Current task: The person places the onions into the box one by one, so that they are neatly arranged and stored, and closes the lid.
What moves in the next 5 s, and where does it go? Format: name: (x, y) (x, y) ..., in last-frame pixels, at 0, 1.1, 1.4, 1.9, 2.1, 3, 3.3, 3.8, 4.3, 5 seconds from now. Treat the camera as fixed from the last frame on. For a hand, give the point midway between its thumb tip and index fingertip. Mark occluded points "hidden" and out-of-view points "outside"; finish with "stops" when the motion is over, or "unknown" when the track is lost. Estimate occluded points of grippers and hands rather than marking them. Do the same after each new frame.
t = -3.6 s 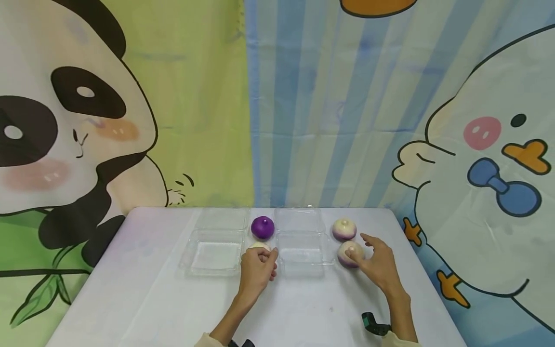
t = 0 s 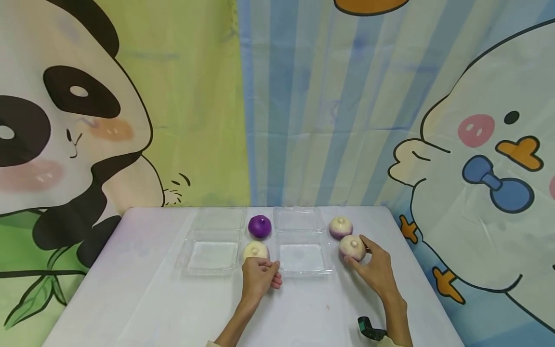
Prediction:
white and purple onion: (352, 249) (347, 245) (342, 244) (333, 244) (330, 245) (317, 248) (315, 249) (310, 252) (302, 254) (298, 255)
right hand: (351, 248) (348, 245) (343, 244) (333, 244) (330, 244) (317, 250) (315, 251) (310, 252) (300, 253) (297, 255)

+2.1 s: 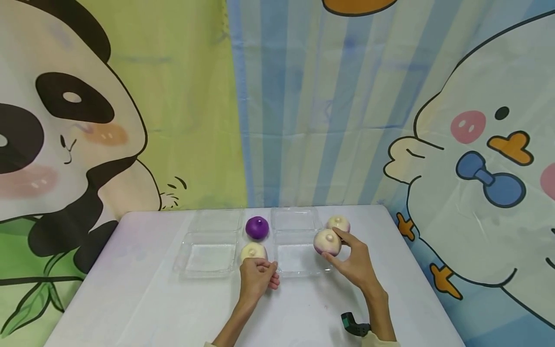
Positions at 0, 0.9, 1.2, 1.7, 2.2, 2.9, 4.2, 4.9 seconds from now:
white and purple onion: (327, 244) (314, 248) (312, 249) (307, 251) (299, 254) (296, 255) (293, 255) (290, 255)
right hand: (327, 244) (314, 249) (312, 251) (307, 251) (297, 253) (294, 255) (291, 254) (288, 255)

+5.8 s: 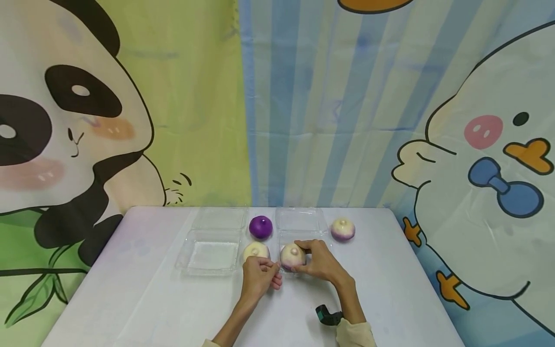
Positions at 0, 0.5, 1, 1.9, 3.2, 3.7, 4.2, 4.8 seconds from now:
right hand: (290, 258) (291, 258) (291, 258) (292, 258) (307, 245) (320, 238) (329, 234) (341, 229)

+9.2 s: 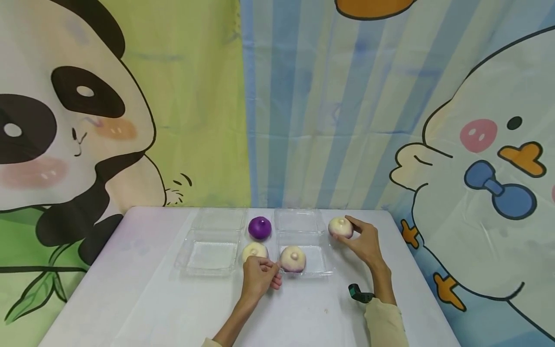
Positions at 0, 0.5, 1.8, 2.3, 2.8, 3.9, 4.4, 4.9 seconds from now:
white and purple onion: (341, 228) (336, 229) (325, 242) (324, 246) (322, 249) (319, 252) stops
right hand: (339, 227) (334, 229) (323, 242) (321, 246) (317, 249) (315, 253) stops

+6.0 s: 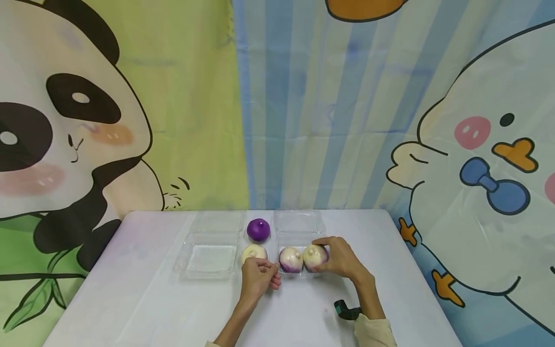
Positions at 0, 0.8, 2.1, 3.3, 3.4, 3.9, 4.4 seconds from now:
right hand: (310, 259) (308, 259) (307, 264) (321, 228) (321, 224) (322, 220) (320, 220)

